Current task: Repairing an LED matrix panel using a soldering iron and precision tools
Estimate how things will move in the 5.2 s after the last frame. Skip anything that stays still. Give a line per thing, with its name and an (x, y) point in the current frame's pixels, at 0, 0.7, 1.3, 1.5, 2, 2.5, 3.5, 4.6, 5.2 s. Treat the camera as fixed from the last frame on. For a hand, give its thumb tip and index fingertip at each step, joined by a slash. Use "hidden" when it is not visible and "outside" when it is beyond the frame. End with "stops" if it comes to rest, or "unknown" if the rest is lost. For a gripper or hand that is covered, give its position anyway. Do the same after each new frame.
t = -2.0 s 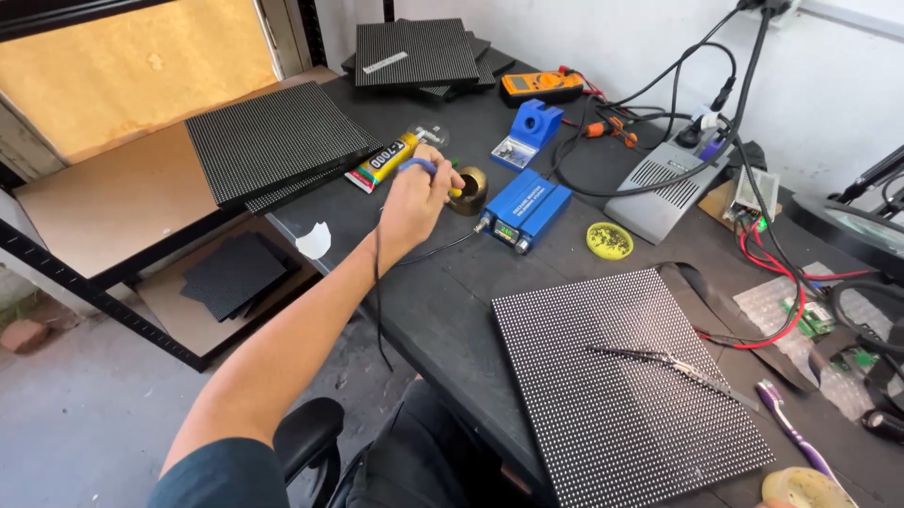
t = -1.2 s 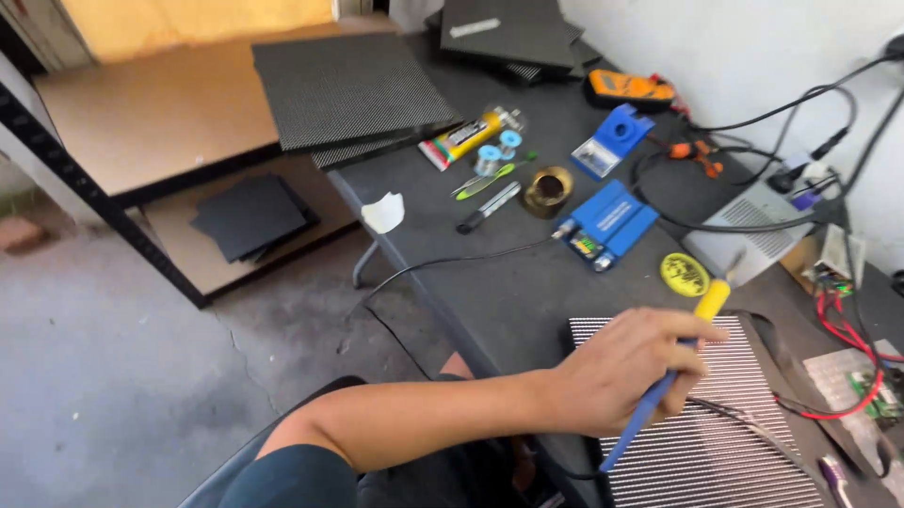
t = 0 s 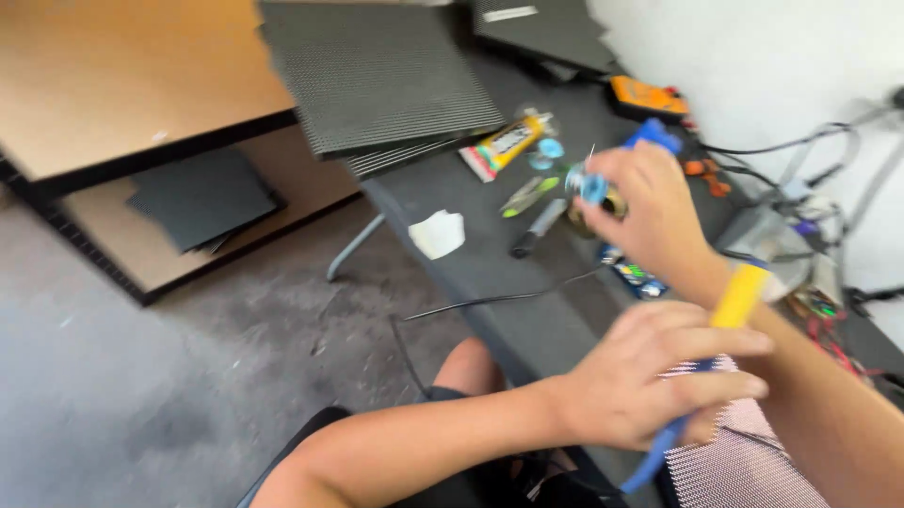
blue and yellow soldering iron: (713, 350) outside outside outside (886, 488) (896, 448) (888, 460) (893, 464) (895, 464)
blue spool of solder wire: (588, 185) outside outside outside outside outside outside stops
left hand: (706, 430)/(758, 383) outside outside outside outside/(903, 502) (903, 442)/(885, 435) (889, 455)/(883, 448) (896, 461)/(886, 453) (897, 460)/(888, 453)
right hand: (580, 196)/(590, 174) outside outside outside outside outside outside stops

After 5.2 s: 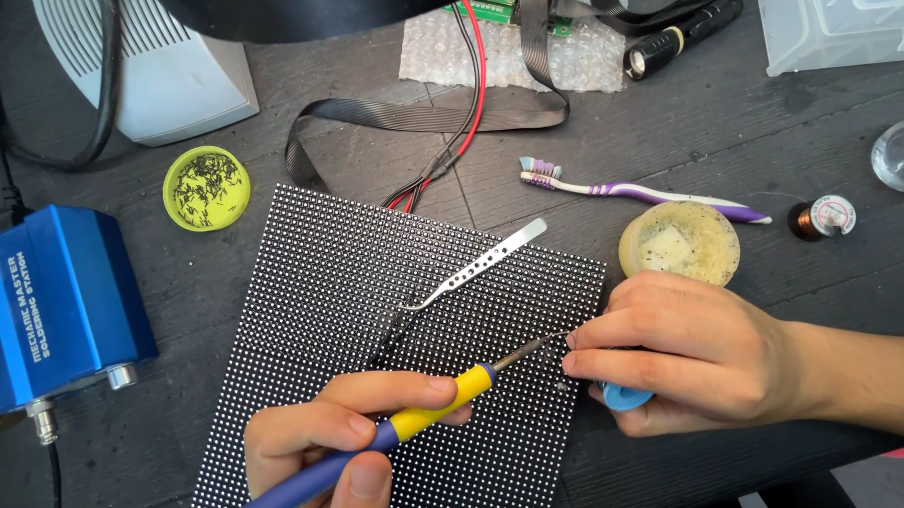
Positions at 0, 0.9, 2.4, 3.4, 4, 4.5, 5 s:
blue and yellow soldering iron: (386, 432) (390, 432) (395, 472) outside outside outside (506, 494)
blue spool of solder wire: (623, 389) (626, 390) (648, 250) hidden (640, 212) stops
metal tweezers: (482, 262) (482, 262) (482, 262) (449, 313) (675, 310) (669, 362) (692, 415)
purple and white toothbrush: (644, 192) (644, 192) (654, 153) (643, 154) stops
round jar of yellow flux: (678, 246) (678, 246) (744, 174) stops
left hand: (366, 451)/(358, 438) (370, 450)/(361, 439) (383, 496)/(371, 483) outside outside outside/(487, 507) (510, 507)/(524, 495)
right hand: (600, 388)/(569, 361) (602, 385)/(574, 361) (617, 264)/(603, 227) (469, 350)/(457, 328) (631, 348)/(625, 340) (616, 372)/(591, 344) (640, 423)/(608, 401)

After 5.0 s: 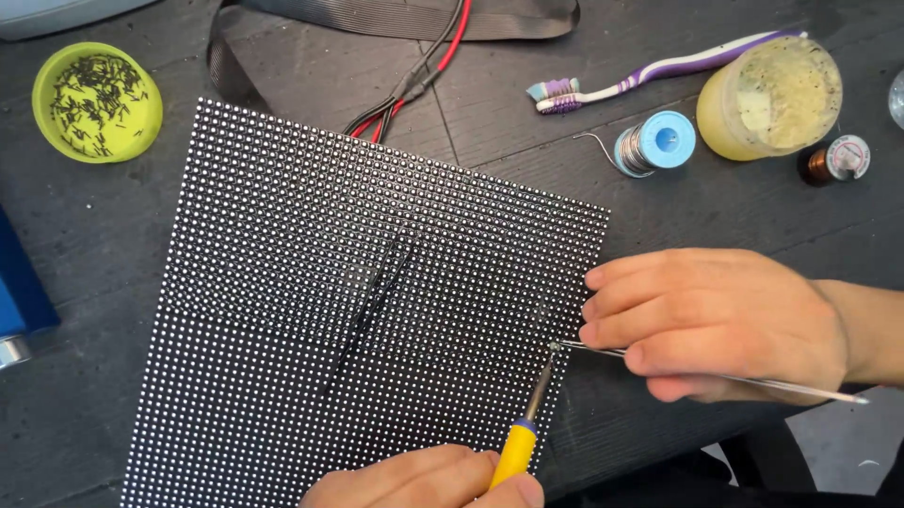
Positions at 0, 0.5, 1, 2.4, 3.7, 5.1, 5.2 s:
blue and yellow soldering iron: (508, 468) (514, 457) (516, 455) outside outside (646, 480) (643, 480)
metal tweezers: (713, 373) (698, 370) (699, 368) hidden (659, 398) (619, 316) (620, 317)
left hand: (511, 482)/(532, 471) (514, 471)/(536, 459) (518, 462)/(541, 454) unknown
right hand: (665, 386)/(627, 362) (654, 387)/(621, 362) (655, 389)/(626, 361) outside outside outside outside/(612, 507)

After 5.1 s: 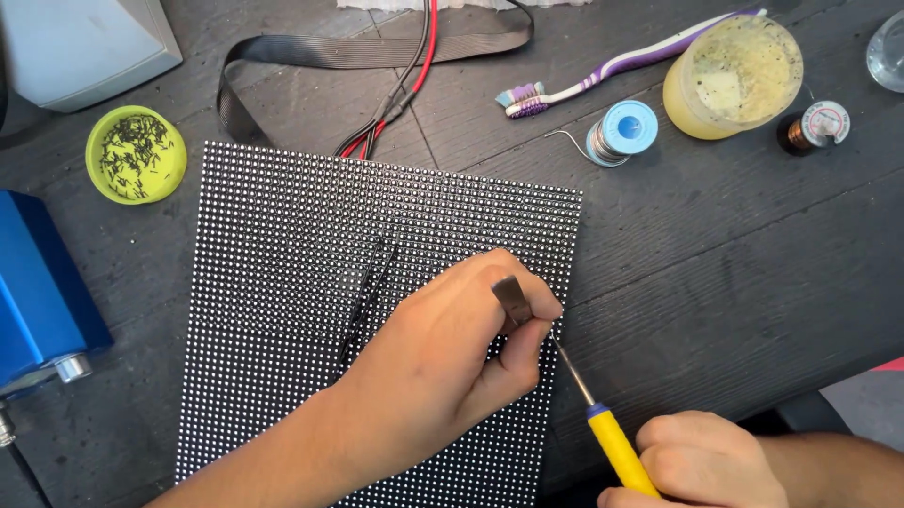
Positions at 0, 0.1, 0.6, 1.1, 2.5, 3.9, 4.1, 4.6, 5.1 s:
blue and yellow soldering iron: (630, 468) (626, 468) (621, 462) (614, 464) (605, 469) (602, 471) (614, 474) (610, 472) (605, 470)
right hand: (626, 504)/(598, 497) (623, 502)/(598, 496) (614, 494)/(599, 487) (603, 488)/(604, 484) stops

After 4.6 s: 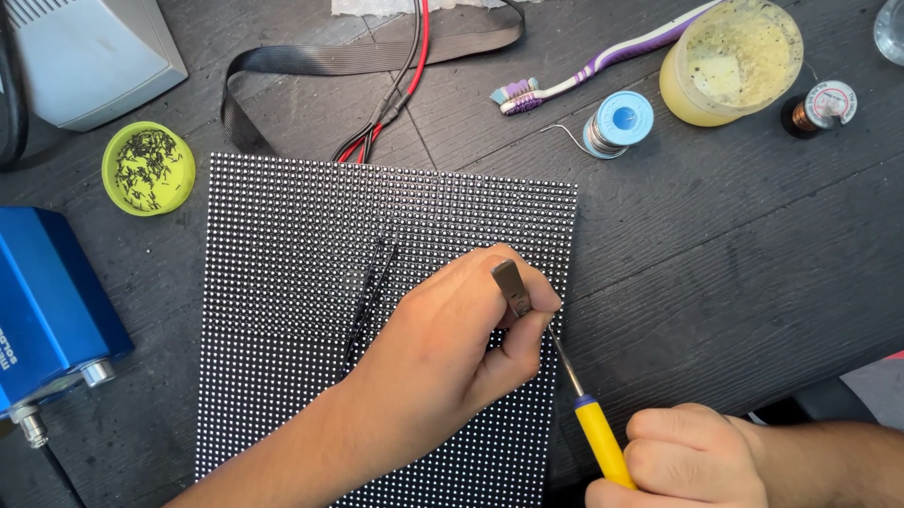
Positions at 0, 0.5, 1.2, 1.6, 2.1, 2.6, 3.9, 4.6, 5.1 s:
blue and yellow soldering iron: (613, 463) (606, 461) (611, 462) (613, 464) (608, 462) (609, 466) (608, 466) (609, 467) (650, 480)
left hand: (532, 313)/(542, 313) (544, 310)/(547, 313) (544, 311)/(548, 317) (548, 313)/(549, 320) (552, 313)/(550, 317) (553, 314)/(551, 318) (555, 313)/(553, 316) (555, 317)/(554, 321) (549, 319)/(555, 319)
right hand: (612, 481)/(603, 480) (609, 479)/(602, 477) (612, 480)/(606, 479) (612, 482)/(612, 488) (608, 478)/(603, 481) (611, 478)/(615, 490) (607, 490)/(608, 484) (608, 493)/(605, 484) outside/(628, 500)

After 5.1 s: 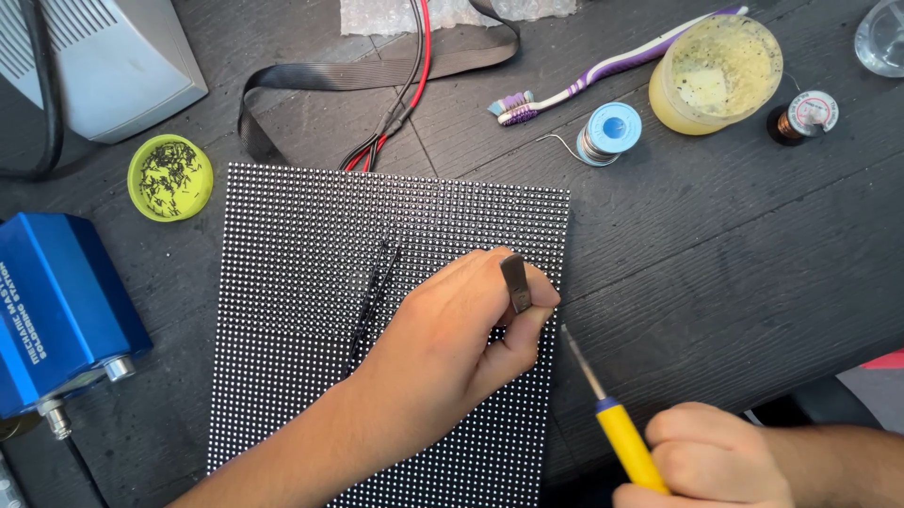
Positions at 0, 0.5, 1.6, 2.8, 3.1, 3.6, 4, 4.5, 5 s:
blue and yellow soldering iron: (643, 471) (753, 400) (821, 352) (724, 338) (703, 309) (645, 331) (641, 320) (613, 304) (656, 316)
metal tweezers: (518, 289) (567, 345) (579, 417) (593, 448) (577, 451) (559, 449) (563, 448) (562, 439) (565, 437)
left hand: (539, 311)/(543, 310) (521, 347)/(550, 342) (584, 395)/(565, 384) (595, 415)/(526, 434) (588, 432)/(513, 432) (544, 415)/(498, 430) (533, 402)/(498, 432) (547, 408)/(500, 427) (564, 412)/(503, 415)
right hand: (640, 502)/(621, 492) outside/(699, 439) (829, 426)/(740, 387) (681, 348)/(610, 342) (704, 306)/(567, 337) (599, 321)/(524, 355) (589, 299)/(526, 349) (584, 309)/(533, 342) (574, 325)/(521, 295)

